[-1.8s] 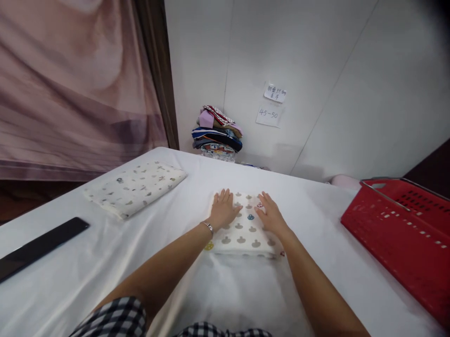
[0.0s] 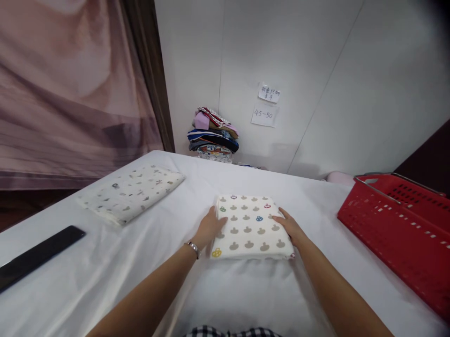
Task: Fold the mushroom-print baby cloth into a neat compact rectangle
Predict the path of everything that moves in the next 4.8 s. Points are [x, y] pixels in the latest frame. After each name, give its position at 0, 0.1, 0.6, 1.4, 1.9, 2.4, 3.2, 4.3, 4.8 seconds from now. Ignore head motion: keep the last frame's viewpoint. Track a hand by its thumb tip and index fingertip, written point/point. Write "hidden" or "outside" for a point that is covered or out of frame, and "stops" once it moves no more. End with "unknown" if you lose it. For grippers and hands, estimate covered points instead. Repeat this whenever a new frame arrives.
left hand: [226, 218]/[218, 209] [227, 220]/[219, 211] [233, 221]/[223, 211] [234, 238]/[235, 220] [228, 250]/[244, 244] [228, 232]/[248, 223] [220, 248]/[233, 241] [221, 221]/[219, 226] [224, 213]/[221, 220]

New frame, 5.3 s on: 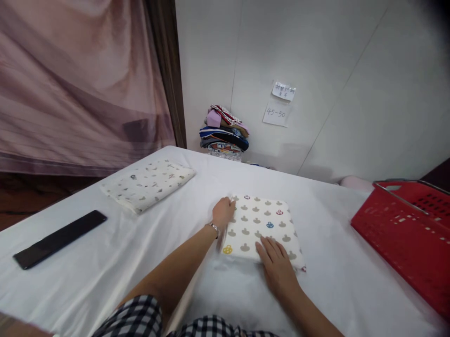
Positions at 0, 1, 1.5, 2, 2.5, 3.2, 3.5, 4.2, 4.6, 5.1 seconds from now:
white mushroom-print baby cloth: [262, 227] [260, 226] [261, 226] [259, 216] [270, 204] [244, 247] stops
left hand: [233, 202]/[231, 208] [245, 209]/[240, 198] [234, 213]/[236, 206] [226, 234]/[238, 219] [236, 210]/[238, 198] [238, 205]/[233, 207] [240, 204]/[236, 205] [227, 212]/[228, 201] [213, 205]/[210, 207] [208, 220]/[204, 220]
right hand: [271, 260]/[257, 244] [270, 259]/[256, 244] [266, 255]/[255, 240] [277, 236]/[263, 215] [286, 205]/[275, 183] [262, 215]/[263, 210] [254, 208]/[258, 203] [255, 206]/[258, 200] [254, 207]/[257, 203] [247, 203]/[250, 203]

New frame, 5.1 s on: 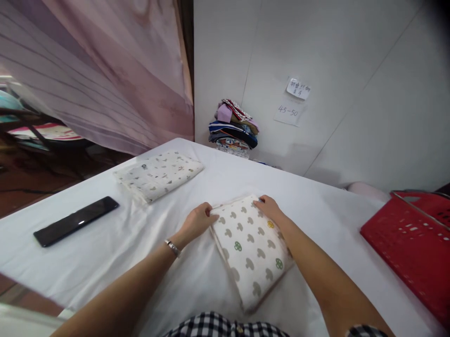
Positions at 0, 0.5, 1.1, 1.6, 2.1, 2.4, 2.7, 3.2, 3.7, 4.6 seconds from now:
white mushroom-print baby cloth: [251, 242] [250, 241] [252, 243] [253, 245] [265, 226] [269, 225] stops
left hand: [217, 215]/[212, 214] [212, 213]/[210, 213] [215, 212]/[211, 206] [219, 230]/[213, 226] [235, 221]/[228, 215] [232, 218]/[232, 219] [238, 213]/[236, 218] [233, 210]/[231, 214] [234, 210]/[231, 215] [225, 201]/[227, 203]
right hand: [255, 201]/[257, 202] [256, 202]/[256, 203] [271, 222]/[272, 216] [271, 225]/[272, 229] [286, 211]/[289, 209] [267, 228]/[263, 219] [253, 250]/[250, 232] [257, 250]/[249, 236] stops

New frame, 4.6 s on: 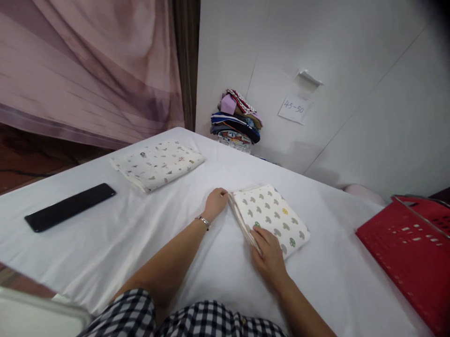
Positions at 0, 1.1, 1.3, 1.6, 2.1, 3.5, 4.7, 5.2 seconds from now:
left hand: [226, 195]/[228, 196] [232, 200]/[232, 203] [231, 195]/[232, 198] [236, 193]/[233, 201] [234, 196]/[233, 192] [252, 212]/[253, 203] [251, 211]/[248, 198] [250, 210]/[248, 198]
right hand: [255, 246]/[251, 231] [255, 246]/[249, 232] [255, 245]/[249, 232] [256, 246]/[249, 233] [256, 247]/[247, 233] [261, 188]/[260, 189] [252, 189]/[249, 190] [255, 189]/[249, 186]

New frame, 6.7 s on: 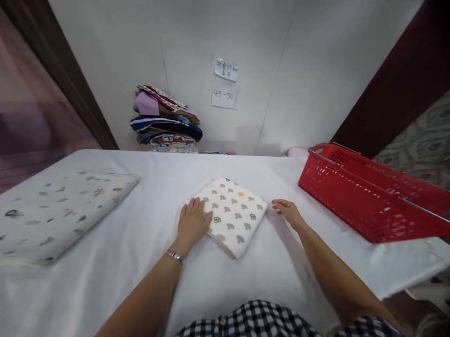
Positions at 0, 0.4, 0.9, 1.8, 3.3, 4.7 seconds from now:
left hand: [210, 212]/[205, 202] [210, 212]/[205, 202] [210, 213]/[206, 202] [213, 212]/[209, 205] [197, 215]/[197, 223] [220, 213]/[211, 200]
right hand: [274, 203]/[271, 203] [265, 203]/[263, 202] [264, 204]/[264, 204] [233, 249]/[231, 228] [230, 250]/[223, 235] [232, 252]/[221, 238]

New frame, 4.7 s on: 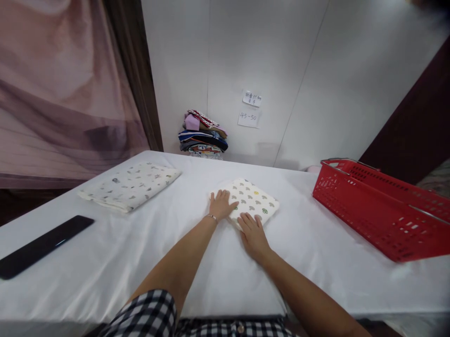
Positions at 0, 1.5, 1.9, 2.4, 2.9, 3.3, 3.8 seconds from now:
white mushroom-print baby cloth: [247, 202] [260, 210] stops
left hand: [238, 202]/[232, 192] [240, 223]/[234, 219] [233, 210]/[231, 212] [233, 200]/[234, 204] [233, 201]/[232, 204] stops

